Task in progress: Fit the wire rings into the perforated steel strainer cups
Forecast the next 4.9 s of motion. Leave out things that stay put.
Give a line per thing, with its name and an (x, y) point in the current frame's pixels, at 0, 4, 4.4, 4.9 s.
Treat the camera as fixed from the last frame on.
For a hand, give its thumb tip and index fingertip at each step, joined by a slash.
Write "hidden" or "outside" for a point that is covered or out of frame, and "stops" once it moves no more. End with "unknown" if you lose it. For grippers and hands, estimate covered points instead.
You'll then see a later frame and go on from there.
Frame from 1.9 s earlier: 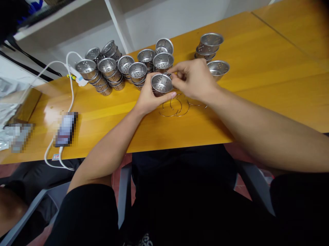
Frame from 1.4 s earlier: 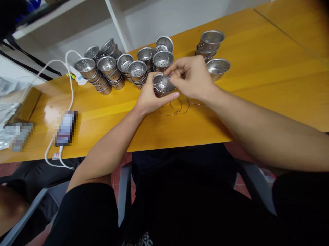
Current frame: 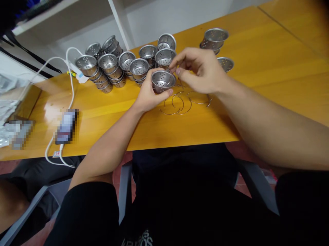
perforated steel strainer cup: (163, 82) (126, 84) stops
perforated steel strainer cup: (216, 36) (213, 22) (164, 83) (159, 82)
left hand: (172, 90)/(164, 69) (160, 99)/(155, 96) (170, 98)/(164, 72) (166, 95)/(159, 75)
right hand: (165, 78)/(170, 73) (194, 54)/(203, 10) (164, 98)/(158, 71) (173, 92)/(170, 91)

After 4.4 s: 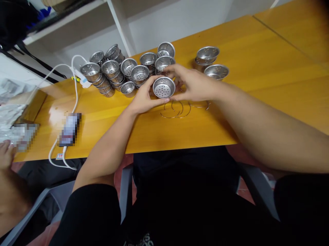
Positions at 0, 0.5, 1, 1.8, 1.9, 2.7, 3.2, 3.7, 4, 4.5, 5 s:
perforated steel strainer cup: (164, 88) (160, 86) (158, 89) (157, 88) (156, 88) (157, 87) (157, 83) (159, 86) stops
thin wire ring: hidden hidden (175, 100) (176, 95) (176, 95) (178, 95) (178, 92) (170, 81) (167, 81) stops
left hand: (170, 102)/(164, 77) (167, 99)/(159, 79) (167, 102)/(160, 80) (163, 103)/(161, 80) (163, 104)/(161, 81) (164, 104)/(160, 79) (163, 99)/(158, 74) (167, 101)/(160, 76) (170, 101)/(162, 78) (170, 98)/(162, 76) (169, 98)/(160, 76)
right hand: (164, 102)/(158, 76) (173, 95)/(170, 94) (176, 95)/(174, 97) (182, 92)/(178, 93) (182, 92)/(179, 93) (177, 92)/(177, 94) (182, 93)/(180, 93) (168, 87)/(175, 83) (164, 80)/(163, 81) stops

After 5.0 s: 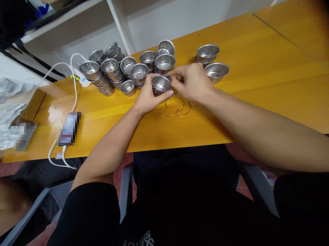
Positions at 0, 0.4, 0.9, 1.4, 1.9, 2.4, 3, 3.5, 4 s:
perforated steel strainer cup: (161, 85) (161, 85) (159, 85) (160, 87) (160, 86) (160, 84) (159, 85) (128, 71) (116, 72)
thin wire ring: (166, 79) (164, 81) (164, 83) (163, 87) (163, 86) (161, 83) (160, 84) hidden hidden
left hand: (169, 97)/(160, 75) (172, 99)/(161, 76) (171, 93)/(160, 78) (169, 99)/(163, 78) (171, 98)/(163, 79) (170, 95)/(161, 76) (168, 97)/(161, 75) (138, 83)/(129, 64) (125, 81)/(115, 66)
right hand: (165, 80)/(161, 79) (164, 83)/(163, 80) (161, 83)/(164, 85) (166, 91)/(169, 87) (162, 94)/(168, 87) (163, 86)/(166, 84) (164, 99)/(161, 93) (168, 72)/(169, 66) (170, 70)/(171, 68)

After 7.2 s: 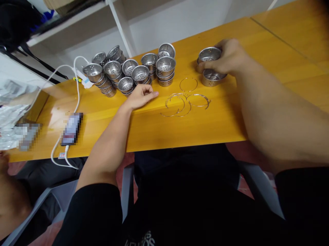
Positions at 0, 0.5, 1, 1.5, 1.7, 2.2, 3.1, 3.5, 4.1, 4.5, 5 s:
perforated steel strainer cup: (209, 57) (212, 52) (207, 37) (162, 86) (158, 84) (159, 87) (159, 83) (160, 85) (162, 86) stops
thin wire ring: hidden hidden hidden hidden hidden (180, 96) (181, 76) (174, 73) (167, 79) (166, 82) (168, 85)
left hand: (159, 95)/(150, 98) (159, 94)/(150, 98) (164, 94)/(153, 95) (164, 101)/(162, 78) (161, 95)/(158, 77) (163, 103)/(160, 79) (162, 99)/(159, 76) (168, 101)/(160, 78) (170, 99)/(164, 76) (173, 100)/(165, 78) (172, 95)/(166, 83)
right hand: (198, 69)/(206, 59) (197, 69)/(213, 46) (198, 64)/(207, 27) (168, 100)/(161, 79) (171, 98)/(166, 98) (181, 91)/(179, 95) (185, 72)/(183, 74) (168, 75)/(178, 72) (162, 77)/(163, 77) (161, 78)/(161, 76) (161, 83)/(167, 86)

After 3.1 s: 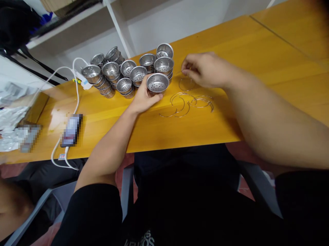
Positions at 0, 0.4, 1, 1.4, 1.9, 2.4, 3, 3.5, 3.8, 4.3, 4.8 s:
perforated steel strainer cup: (157, 84) (158, 86) (161, 86) (162, 87) (161, 88) (161, 89) (161, 87) (161, 86) (156, 82) (114, 72) (120, 79)
thin wire ring: (180, 76) (173, 73) (166, 79) (165, 82) (166, 86) (164, 87) (163, 86) (161, 85) hidden hidden hidden
left hand: (161, 99)/(158, 76) (167, 102)/(159, 79) (169, 99)/(163, 76) (172, 101)/(164, 78) (171, 95)/(165, 83) (171, 99)/(165, 80) (171, 99)/(164, 80) (170, 96)/(162, 77) (166, 93)/(156, 69) (128, 78)/(107, 62) (125, 84)/(112, 72)
right hand: (184, 73)/(182, 74) (166, 76)/(177, 72) (160, 77)/(161, 78) (159, 78)/(159, 76) (160, 84)/(166, 86) (160, 93)/(170, 86) (160, 90)/(168, 81) (165, 97)/(163, 92) (164, 86)/(163, 75) (167, 75)/(170, 70) (166, 76)/(169, 73)

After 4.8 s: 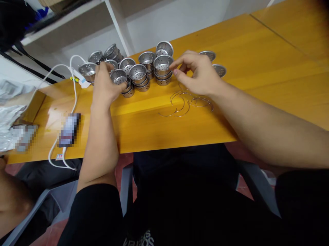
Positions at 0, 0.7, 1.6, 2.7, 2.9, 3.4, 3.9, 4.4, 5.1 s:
perforated steel strainer cup: (208, 56) (208, 56) (201, 60) (161, 84) (161, 84) (160, 83) stops
thin wire ring: hidden hidden hidden (178, 102) (177, 99) (179, 92) (181, 75) (176, 71) (175, 65)
left hand: (123, 83)/(110, 70) (121, 66)/(106, 66) (172, 93)/(158, 99) (167, 95)/(160, 75) (167, 95)/(160, 76) (166, 94)/(158, 76) (165, 95)/(158, 73) (168, 97)/(158, 75) (167, 98)/(158, 75)
right hand: (166, 74)/(168, 72) (167, 72)/(170, 69) (199, 66)/(203, 64) (177, 95)/(174, 96) (179, 96)/(179, 97) (186, 92)/(181, 91) (180, 73)/(175, 73) (172, 73)/(173, 71) (173, 61)/(181, 63)

